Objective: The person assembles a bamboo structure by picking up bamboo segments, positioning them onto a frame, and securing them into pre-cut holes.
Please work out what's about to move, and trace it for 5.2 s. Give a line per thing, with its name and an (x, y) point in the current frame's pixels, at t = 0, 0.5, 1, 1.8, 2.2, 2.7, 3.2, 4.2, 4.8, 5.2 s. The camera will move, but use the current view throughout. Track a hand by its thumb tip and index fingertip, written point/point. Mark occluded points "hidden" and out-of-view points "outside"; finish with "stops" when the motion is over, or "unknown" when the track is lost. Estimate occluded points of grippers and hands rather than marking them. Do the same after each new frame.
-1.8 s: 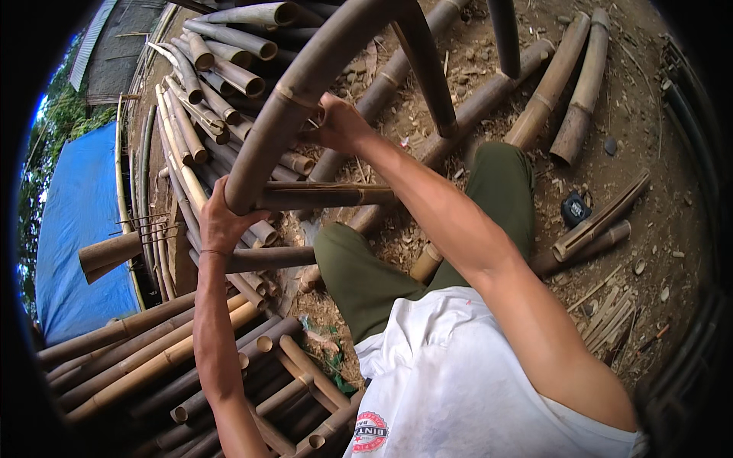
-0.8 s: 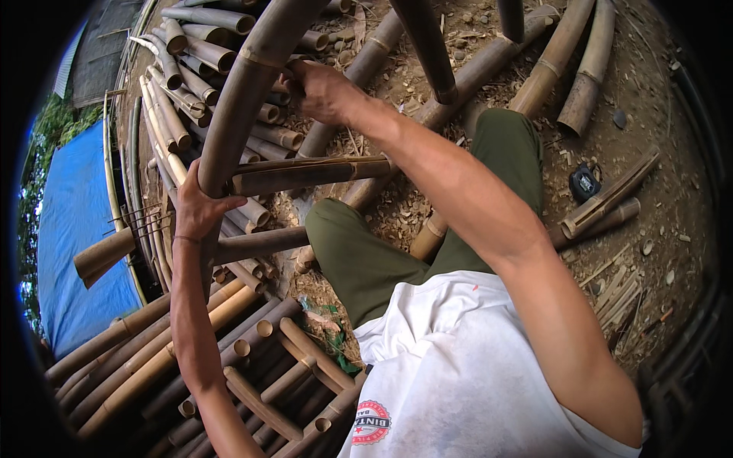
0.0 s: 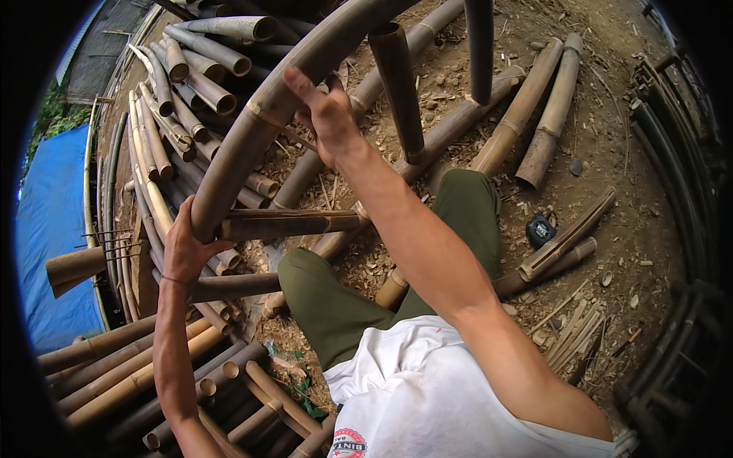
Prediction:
ladder-like brown bamboo frame: (268, 112) (265, 134) (249, 169) (234, 199) (232, 189) (227, 196) (221, 198) (219, 217) (260, 125) (258, 114)
left hand: (227, 248)/(195, 194) (237, 242)/(202, 198) (241, 236)/(208, 204) (180, 246)/(194, 249) (182, 257)/(196, 261) (199, 285)/(196, 262) (197, 279)/(194, 272) (191, 273)/(188, 265) (224, 229)/(207, 203) (238, 203)/(226, 179)
right hand: (282, 82)/(293, 76) (328, 54)/(311, 54) (336, 50)/(323, 51) (364, 19)/(353, 24) (344, 23)/(336, 27) (289, 244)/(301, 235) (247, 246)/(256, 245) (236, 226)/(209, 195) (236, 247)/(214, 222) (343, 166)/(356, 128)

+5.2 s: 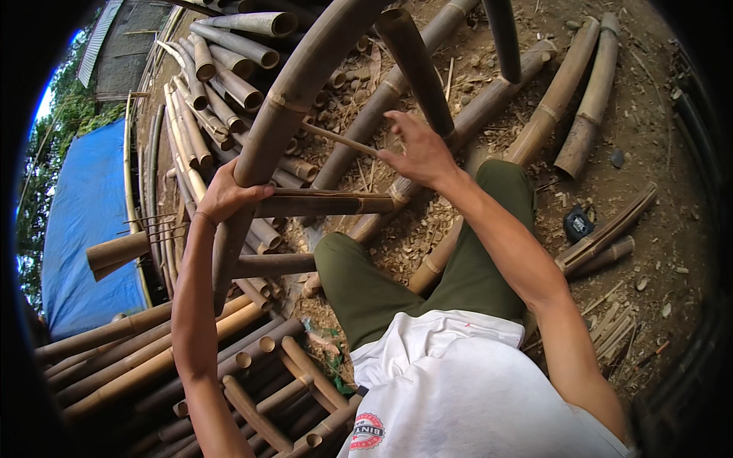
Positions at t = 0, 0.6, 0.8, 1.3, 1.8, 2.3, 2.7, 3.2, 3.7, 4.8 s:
ladder-like brown bamboo frame: (286, 105) (273, 114) (274, 117) (274, 113) (268, 129) (270, 146) (289, 112) (293, 102) (310, 69) (325, 40)
green bamboo mallet with carved handle: hidden hidden hidden hidden hidden hidden hidden (541, 313) (541, 313) (577, 284)
left hand: (271, 191)/(260, 168) (264, 192)/(256, 168) (264, 192)/(257, 169) (266, 192)/(257, 174) (269, 199)/(258, 170) (272, 218)/(241, 192) (262, 235)/(234, 206) (263, 211)/(244, 183) (309, 91)/(300, 101) (383, 39)/(342, 10)
right hand: (374, 152)/(386, 114) (271, 163)/(286, 127) (274, 165)/(290, 128) (272, 158)/(272, 123) (292, 153)/(287, 121) (287, 130)/(298, 103) (168, 239)/(178, 238) (246, 177)/(244, 163) (577, 237)/(592, 226) (567, 316)/(572, 287)

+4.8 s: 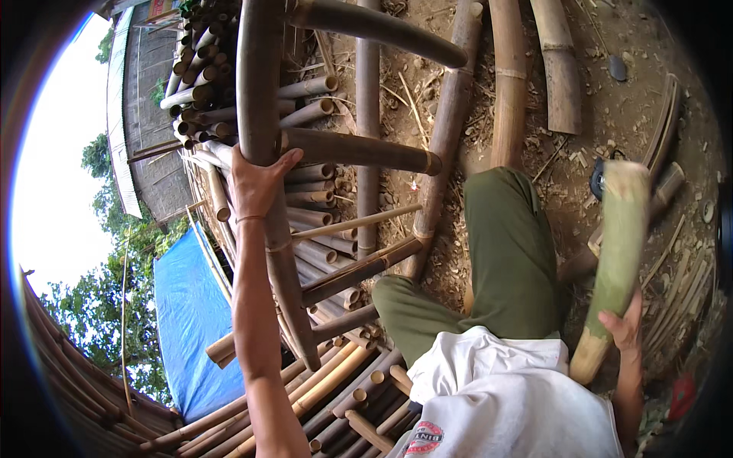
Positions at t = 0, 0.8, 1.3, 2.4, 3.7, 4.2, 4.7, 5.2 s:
ladder-like brown bamboo frame: (263, 183) (270, 153) (270, 138) (275, 141) (288, 139) (301, 133) (300, 198) (292, 266)
green bamboo mallet with carved handle: (615, 269) (440, 202) (465, 40) (417, 103) outside outside outside (321, 240)
left hand: (299, 150)/(260, 144) (298, 150)/(273, 145) (290, 154)/(282, 143) (296, 156)/(285, 144) (309, 157)/(301, 132) (319, 154)/(308, 126) (327, 240)/(292, 193) (317, 291)/(285, 286)
right hand: (602, 316)/(615, 268) (433, 230)/(447, 152) (451, 45)/outside (393, 109)/(442, 56) outside outside outside (356, 232)/(295, 171)

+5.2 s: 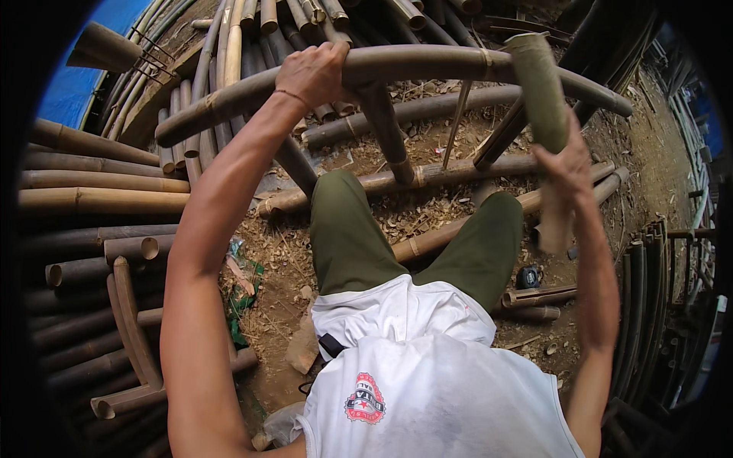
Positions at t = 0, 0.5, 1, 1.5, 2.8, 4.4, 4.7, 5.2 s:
ladder-like brown bamboo frame: (389, 63) (386, 54) (374, 54) (368, 54) (374, 60) (348, 67) (315, 77) (317, 86)
green bamboo mallet with carved handle: (552, 137) (364, 210) (357, 208) (481, 261) (488, 54) (394, 49) (313, 60) (313, 75)
left hand: (348, 99)/(337, 55) (348, 84)/(339, 46) (348, 73)/(337, 45) (261, 112)/(271, 56) (262, 115)/(252, 71) (248, 117)/(240, 87) (245, 124)/(241, 98) (248, 136)/(235, 106)
right hand: (532, 151)/(557, 104) (350, 216)/(368, 181) (347, 196)/(354, 185) (483, 266)/(480, 244) (498, 86)/(486, 20) (387, 65)/(388, 6) (280, 77)/(298, 17) (291, 91)/(303, 37)

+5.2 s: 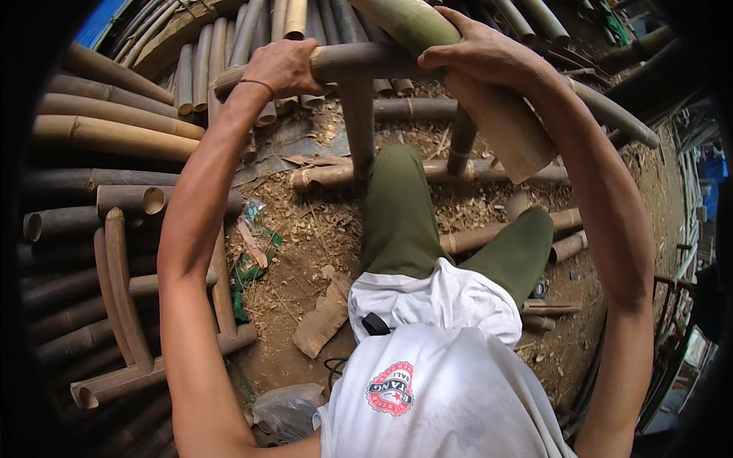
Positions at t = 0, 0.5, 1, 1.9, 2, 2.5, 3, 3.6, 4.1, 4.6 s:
ladder-like brown bamboo frame: (418, 62) (485, 77) (472, 77) (535, 95) (535, 91) (543, 95) (544, 98) (477, 97) (397, 81) (391, 87)
green bamboo mallet with carved handle: (449, 55) (600, 125) (576, 100) (611, 132) (609, 142) (670, 154) (668, 149) (596, 143) (421, 71) (427, 74)
left hand: (321, 90)/(312, 52) (344, 97)/(346, 71) (334, 99)/(339, 73) (463, 101)/(457, 81) (464, 99)/(459, 77) (466, 102)/(461, 65) (471, 104)/(468, 68) (341, 122)/(337, 88) (324, 120)/(336, 94) (323, 117)/(335, 95)
right hand: (430, 62)/(440, 10) (585, 107)/(588, 82) (559, 83)/(563, 55) (597, 144)/(615, 100) (598, 151)/(621, 110) (660, 166)/(682, 149) (656, 160)/(672, 141) (591, 170)/(608, 105) (407, 88)/(418, 14) (398, 82)/(422, 18)

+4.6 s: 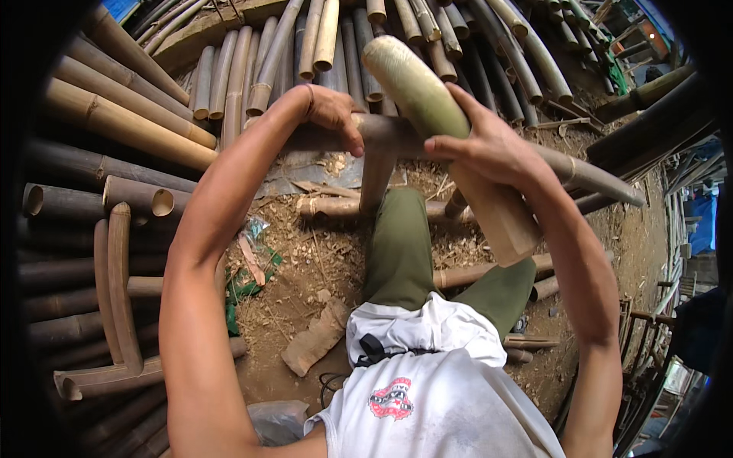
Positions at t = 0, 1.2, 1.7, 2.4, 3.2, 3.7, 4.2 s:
ladder-like brown bamboo frame: (415, 137) (494, 143) (495, 140) (462, 323) (466, 327) (461, 321) (463, 292)
green bamboo mallet with carved handle: (455, 137) (608, 195) (589, 193) (533, 185) (432, 188) (451, 162) (550, 175)
left hand: (353, 157)/(360, 134) (378, 147)/(383, 112) (383, 148)/(388, 117) (317, 333)/(319, 307) (316, 351)/(317, 325) (313, 342)/(313, 314) (308, 330)/(313, 304)
right hand: (432, 143)/(456, 82) (596, 197)/(623, 165) (582, 198)/(602, 164) (529, 210)/(519, 174) (405, 244)/(405, 208) (420, 219)/(412, 191) (545, 210)/(533, 170)

